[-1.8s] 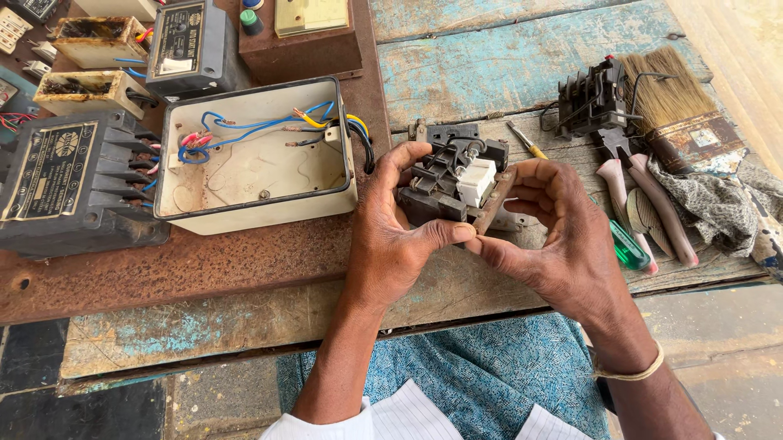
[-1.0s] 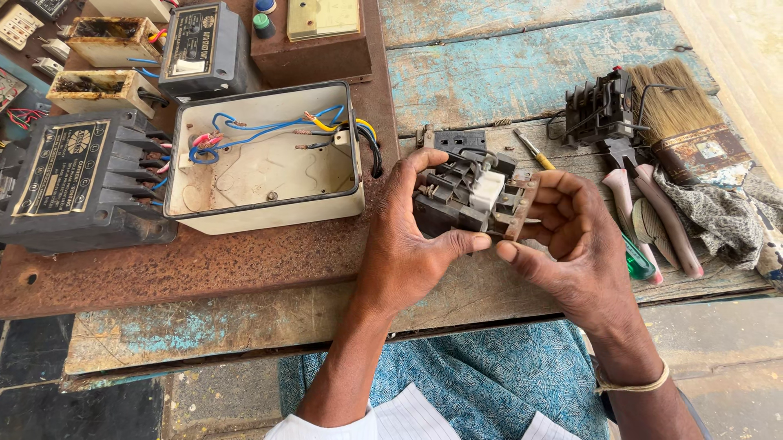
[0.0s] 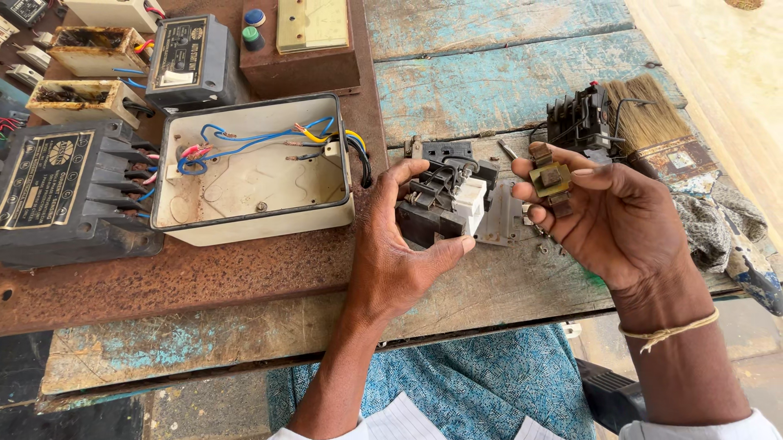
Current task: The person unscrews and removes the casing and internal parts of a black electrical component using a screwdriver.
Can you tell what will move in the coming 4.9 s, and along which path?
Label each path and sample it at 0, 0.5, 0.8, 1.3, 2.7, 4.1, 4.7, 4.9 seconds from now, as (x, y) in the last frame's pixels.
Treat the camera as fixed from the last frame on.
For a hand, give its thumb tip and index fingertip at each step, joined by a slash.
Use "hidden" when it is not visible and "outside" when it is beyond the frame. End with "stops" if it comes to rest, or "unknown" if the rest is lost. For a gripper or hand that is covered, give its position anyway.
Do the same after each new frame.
black contactor housing: (440, 203) (442, 203) (447, 204) (454, 207) (469, 217) (462, 208) (452, 206) (451, 205)
rusty iron core with yellow middle: (551, 180) (487, 106) (447, 99) (461, 111) stops
white coil with black wires: (470, 202) (470, 202) (472, 204) (477, 210) (492, 214) (477, 78) (484, 86) (484, 86)
left hand: (471, 243)/(423, 163) (470, 245)/(427, 165) (472, 248)/(431, 166) (474, 254)/(436, 170) (491, 266)/(457, 177) (485, 254)/(437, 167) (480, 252)/(431, 172) (478, 251)/(432, 173)
right hand: (582, 173)/(536, 148) (490, 119)/(481, 103) (446, 105)/(444, 91) (495, 116)/(484, 110) (486, 213)/(497, 175) (491, 76)/(517, 67) (510, 171)/(511, 178) (481, 222)/(490, 192)

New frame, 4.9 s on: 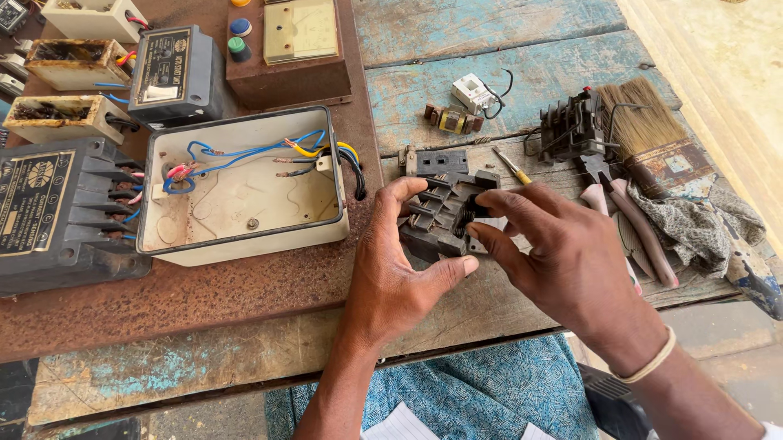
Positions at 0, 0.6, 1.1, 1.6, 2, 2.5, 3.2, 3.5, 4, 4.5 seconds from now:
small metal spring: (465, 218) (466, 231) (530, 219) (518, 241) (509, 246) (492, 256) (476, 281) (466, 282) (480, 279) (514, 211)
rusty grey metal armature bar: hidden hidden (453, 221) (459, 218) (454, 220) (437, 207) stops
left hand: (473, 263)/(425, 185) (465, 260)/(422, 183) (433, 247)/(425, 179) (445, 229)/(445, 185) (426, 213)/(437, 177) (414, 212)/(420, 174) (466, 291)/(472, 266) (463, 290)/(466, 270) (464, 296)/(467, 275) (493, 254)/(484, 219)
right hand: (476, 234)/(484, 204) (477, 251)/(483, 224) (541, 240)/(546, 229) (532, 260)/(529, 248) (521, 263)/(520, 253) (503, 272)/(505, 260) (487, 300)/(483, 277) (479, 308)/(467, 271) (487, 298)/(477, 271) (522, 221)/(521, 198)

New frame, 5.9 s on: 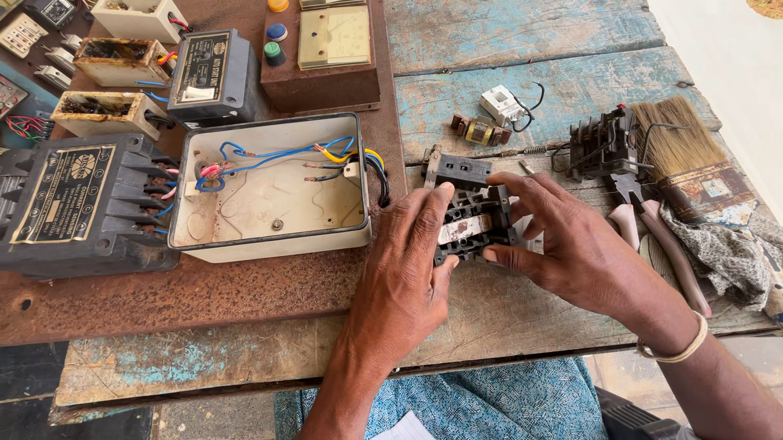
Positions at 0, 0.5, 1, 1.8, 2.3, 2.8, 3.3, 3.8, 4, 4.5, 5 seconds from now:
black contactor housing: (470, 225) (471, 240) (486, 238) (505, 235) (487, 215) (497, 227) (477, 212) (467, 199) (466, 199) (472, 206) (471, 206)
rusty grey metal armature bar: (465, 229) (472, 253) (490, 250) (522, 253) (510, 234) (519, 248) (512, 252) (526, 280) (517, 280) (518, 292) (518, 292)
small brass contact strip: hidden hidden hidden hidden hidden hidden (480, 235) (468, 220) (466, 218) (469, 222) (472, 227)
small brass contact strip: hidden hidden hidden hidden hidden hidden (506, 214) (495, 202) (494, 201) (499, 208) (501, 210)
left hand: (457, 266)/(444, 183) (469, 287)/(422, 183) (487, 279)/(443, 189) (487, 263)/(484, 204) (505, 274)/(467, 185) (530, 313)/(479, 195) (490, 260)/(454, 180) (445, 218)/(434, 173) (445, 215)/(434, 174) (446, 204)/(444, 177) (454, 206)/(450, 181)
right hand: (485, 261)/(491, 178) (494, 283)/(509, 211) (507, 292)/(524, 205) (529, 291)/(543, 198) (543, 247)/(532, 221) (521, 242)/(506, 244) (529, 247)/(503, 250) (529, 270)/(514, 267) (508, 298)/(516, 274) (537, 250)/(548, 227) (484, 243)/(481, 224)

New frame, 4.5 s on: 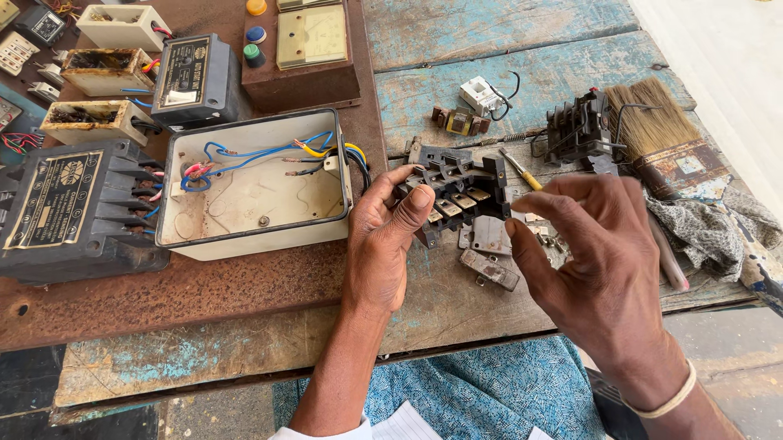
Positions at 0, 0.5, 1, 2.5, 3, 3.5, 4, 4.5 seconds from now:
black contactor housing: (453, 193) (452, 193) (456, 196) (451, 201) (463, 204) stops
small brass contact strip: (449, 208) (449, 212) (522, 207) hidden (527, 255) stops
small brass contact strip: (434, 215) (437, 218) (437, 217) (440, 226) (544, 235) stops
small brass contact strip: (477, 193) (479, 194) (481, 196) hidden (484, 201) (484, 207) (547, 213) (545, 230)
left hand: (424, 191)/(424, 166) (430, 192)/(430, 170) (429, 194)/(427, 167) (434, 199)/(436, 170) (431, 199)/(430, 169) (448, 208)/(431, 173) (437, 195)/(431, 170) (413, 186)/(426, 167)
right hand: (515, 232)/(523, 208) (462, 227)/(457, 208) (545, 218)/(553, 198) (453, 244)/(446, 224) (555, 256)/(563, 241) (494, 237)/(499, 211) (564, 219)/(579, 222) (556, 238)/(564, 220)

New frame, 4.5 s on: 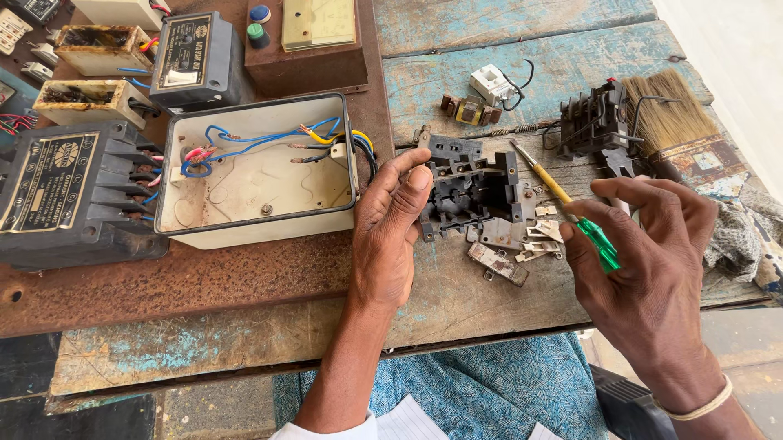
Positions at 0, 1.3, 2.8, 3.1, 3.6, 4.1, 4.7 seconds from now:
black contactor housing: (467, 196) (444, 232) (464, 239) (460, 250) (455, 248) (455, 256) (460, 257)
rusty grey metal armature bar: (498, 264) (508, 198) (503, 192) (503, 192) (503, 192) (503, 192) hidden
green-handled screwdriver: (580, 220) (580, 220) (614, 188) (626, 152) (609, 85) (479, 103) (489, 123)
left hand: (420, 176)/(432, 156) (470, 294)/(482, 226) (489, 287)/(454, 171) (480, 300)/(460, 178) (476, 222)/(467, 161) (476, 199)/(483, 184) (482, 207)/(492, 195)
right hand: (563, 232)/(573, 214) (509, 221)/(528, 201) (633, 199)/(670, 170) (669, 131)/(746, 78) (635, 19)/outside (468, 147)/(476, 100) (467, 171)/(488, 163)

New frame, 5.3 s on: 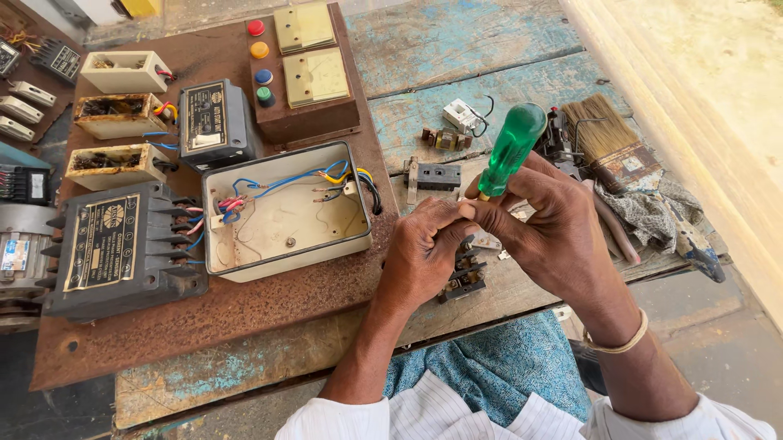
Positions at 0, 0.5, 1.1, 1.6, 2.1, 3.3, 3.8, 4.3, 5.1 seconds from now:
green-handled screwdriver: (492, 185) (493, 176) (484, 178) (491, 174) (483, 177) (493, 159) (480, 172) (486, 165) (519, 143)
left hand: (475, 223)/(476, 209) (477, 220)/(482, 207) (478, 216)/(481, 202) (484, 216)/(483, 208) (487, 218)/(483, 203) (482, 211)/(481, 194) (476, 215)/(478, 197) (476, 214)/(477, 197) (459, 225)/(476, 217)
right hand: (464, 213)/(470, 195) (471, 204)/(472, 179) (464, 212)/(466, 183) (468, 211)/(472, 183) (468, 214)/(474, 190) (478, 204)/(478, 188) (477, 205)/(468, 185) (476, 198)/(470, 177) (506, 182)/(501, 171)

